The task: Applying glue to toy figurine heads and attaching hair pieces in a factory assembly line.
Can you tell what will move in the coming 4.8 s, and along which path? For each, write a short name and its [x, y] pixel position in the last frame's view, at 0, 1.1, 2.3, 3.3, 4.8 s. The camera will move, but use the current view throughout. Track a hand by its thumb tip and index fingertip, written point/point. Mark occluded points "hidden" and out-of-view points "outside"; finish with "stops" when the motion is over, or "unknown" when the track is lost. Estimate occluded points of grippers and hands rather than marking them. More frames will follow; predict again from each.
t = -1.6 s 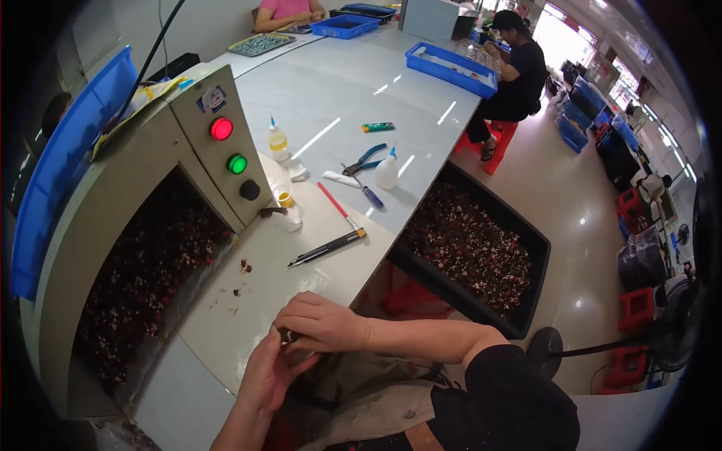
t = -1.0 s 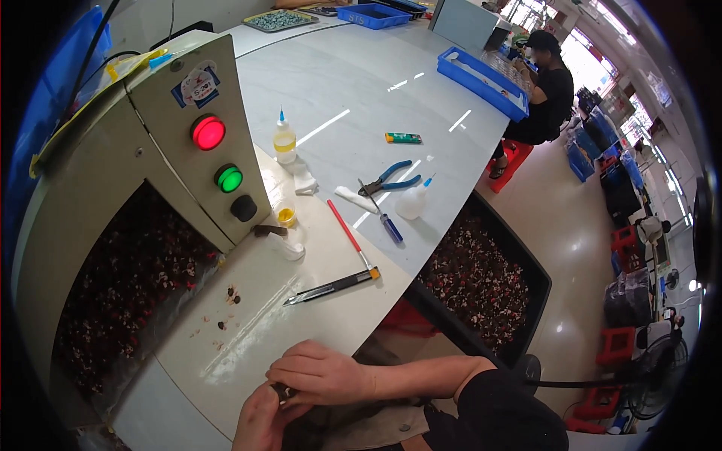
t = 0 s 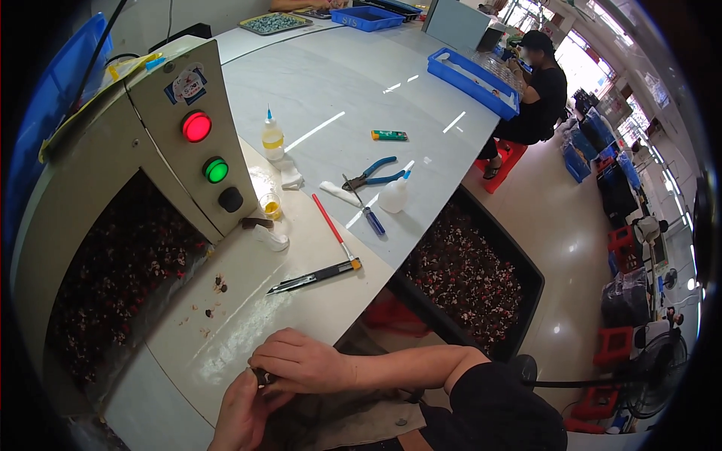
small brown doll figurine with red bow: [263, 377] [264, 376] [292, 379] [296, 399] [327, 413]
left hand: [243, 371]/[271, 363] [239, 368]/[270, 353] [271, 373]/[295, 364] [278, 402]/[300, 381] [340, 421]/[318, 396]
right hand: [268, 385]/[255, 361] [273, 390]/[273, 367] [291, 386]/[278, 363] [303, 406]/[283, 386] [344, 408]/[319, 402]

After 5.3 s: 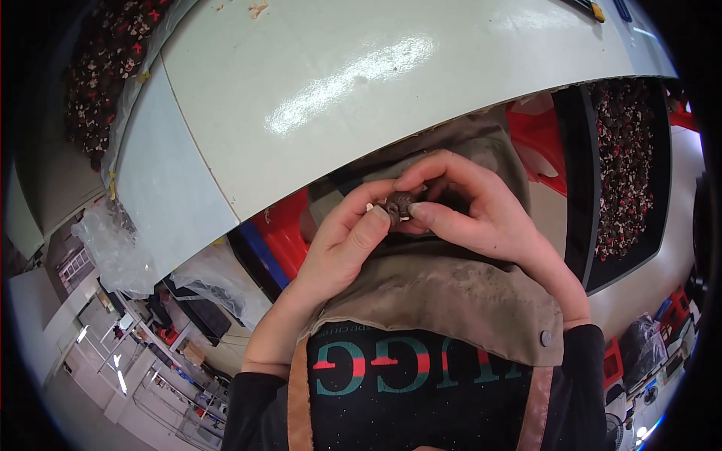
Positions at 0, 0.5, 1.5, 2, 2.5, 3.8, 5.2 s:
small brown doll figurine with red bow: [395, 207] [392, 201] [404, 200] [408, 195] [409, 196] hidden hidden
left hand: [381, 209]/[407, 182] [359, 179]/[408, 181] [367, 192]/[407, 170] [383, 200]/[409, 158] [383, 193]/[408, 158] outside [266, 72]/[275, 7]
right hand: [423, 213]/[407, 184] [414, 204]/[404, 177] [423, 204]/[405, 167] [417, 230]/[404, 158] [416, 227]/[401, 160] [635, 157]/[639, 147] [425, 122]/[434, 85]

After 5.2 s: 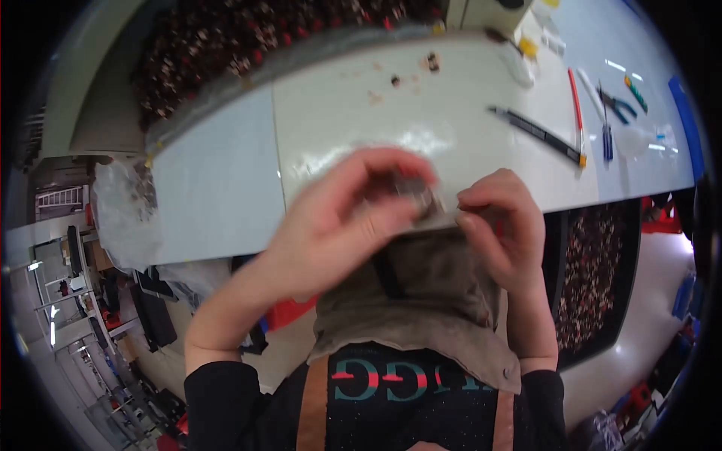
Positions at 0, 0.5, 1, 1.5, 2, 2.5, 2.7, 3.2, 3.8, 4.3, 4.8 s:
small brown doll figurine with red bow: [415, 198] [423, 268] [420, 260] [423, 263] [427, 261] [427, 263] [427, 271] [423, 270] [419, 270] stops
left hand: [387, 162]/[400, 121] [401, 261]/[421, 240] [399, 252]/[414, 227] [411, 270]/[422, 228] [412, 272]/[424, 235] [420, 276]/[432, 243] [421, 280]/[431, 243] [421, 283]/[428, 254] [404, 262]/[430, 246] [413, 268]/[429, 247] [413, 276]/[433, 258]
right hand: [448, 218]/[461, 199] [422, 296]/[439, 266] [418, 286]/[438, 256] [419, 283]/[443, 261] [428, 283]/[446, 265] [425, 289]/[443, 264] [447, 284]/[459, 258] [447, 276]/[446, 261] [445, 270]/[445, 254] [442, 272]/[446, 257] [587, 242]/[590, 226]

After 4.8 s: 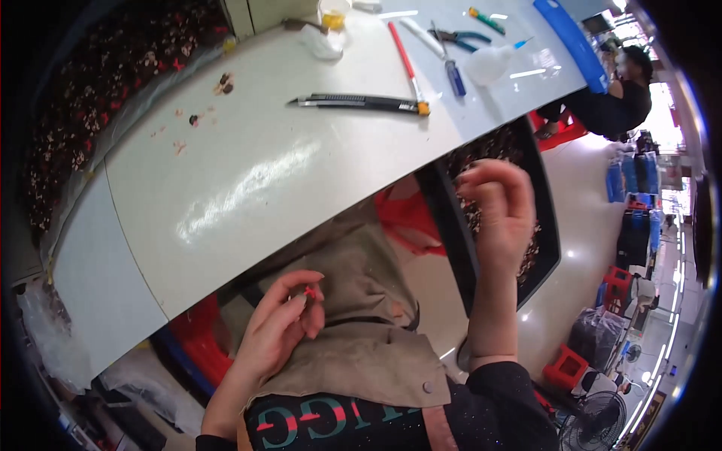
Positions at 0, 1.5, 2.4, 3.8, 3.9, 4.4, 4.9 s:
small brown doll figurine with red bow: [308, 297] [323, 289] [257, 308] [298, 310] [297, 313] [290, 319] [294, 320]
white glue bottle with blue nozzle: [491, 64] [421, 293] [311, 322] [319, 279] [317, 280] [308, 286] [312, 288]
left hand: [302, 301]/[318, 273] [332, 306]/[329, 266] [267, 324]/[262, 286] [280, 302]/[300, 286] [280, 301]/[302, 289] [274, 308]/[296, 298] [280, 304]/[300, 301]
right hand: [484, 190]/[481, 171] [425, 330]/[443, 273] [339, 342]/[365, 299] [314, 296]/[310, 281] [312, 303]/[310, 289] [306, 307]/[303, 296] [315, 310]/[309, 299]

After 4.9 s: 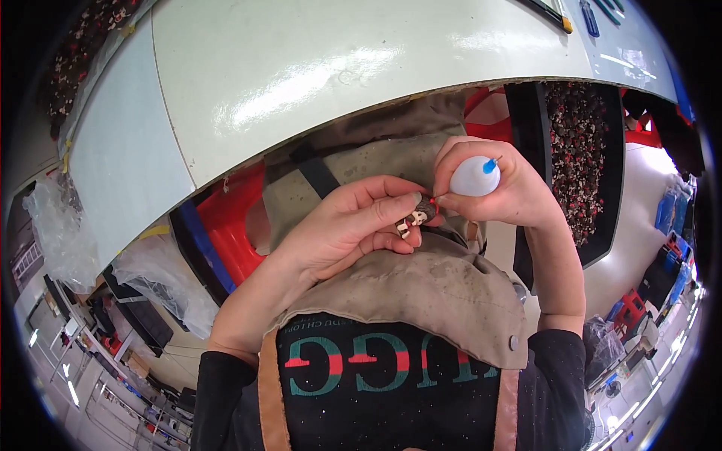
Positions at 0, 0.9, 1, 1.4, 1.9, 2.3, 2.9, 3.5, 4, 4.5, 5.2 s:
small brown doll figurine with red bow: [416, 216] [434, 220] [439, 219] [451, 216] [449, 216] [447, 213] [454, 203] [468, 183] [498, 184] [501, 168] [500, 175]
white glue bottle with blue nozzle: [475, 177] [498, 180] [500, 180] [508, 182] [506, 183] [504, 179] [513, 167] [543, 141] [657, 106] [637, 52] [651, 61]
left hand: [407, 192]/[424, 195] [432, 197]/[440, 193] [436, 196]/[444, 190] [447, 192]/[453, 187] [445, 194]/[453, 187] [444, 192]/[453, 189] [446, 179]/[457, 177] [462, 172]/[464, 145] [501, 196]/[500, 147] [507, 196]/[500, 130] [492, 158]/[494, 133]

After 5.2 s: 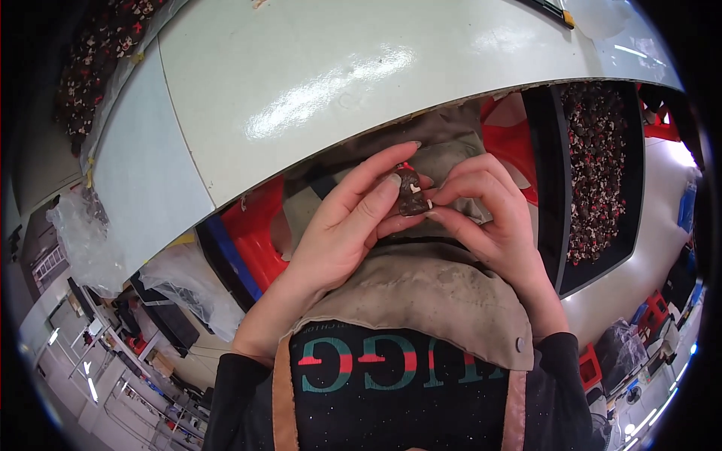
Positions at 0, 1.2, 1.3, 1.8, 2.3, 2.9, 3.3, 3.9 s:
small brown doll figurine with red bow: [411, 192] [416, 191] [416, 192] [418, 194] [414, 193] [423, 199] [427, 201] [422, 208]
left hand: [389, 178]/[411, 149] [392, 177]/[410, 154] [390, 175]/[406, 155] [389, 174]/[410, 159] [411, 205]/[423, 162] [396, 184]/[443, 180] stops
right hand: [437, 213]/[444, 194] [420, 220]/[433, 185] [419, 219]/[433, 184] [416, 220]/[438, 189] [410, 221]/[436, 190] [425, 209]/[430, 171] [427, 218]/[433, 166] [424, 221]/[426, 174]

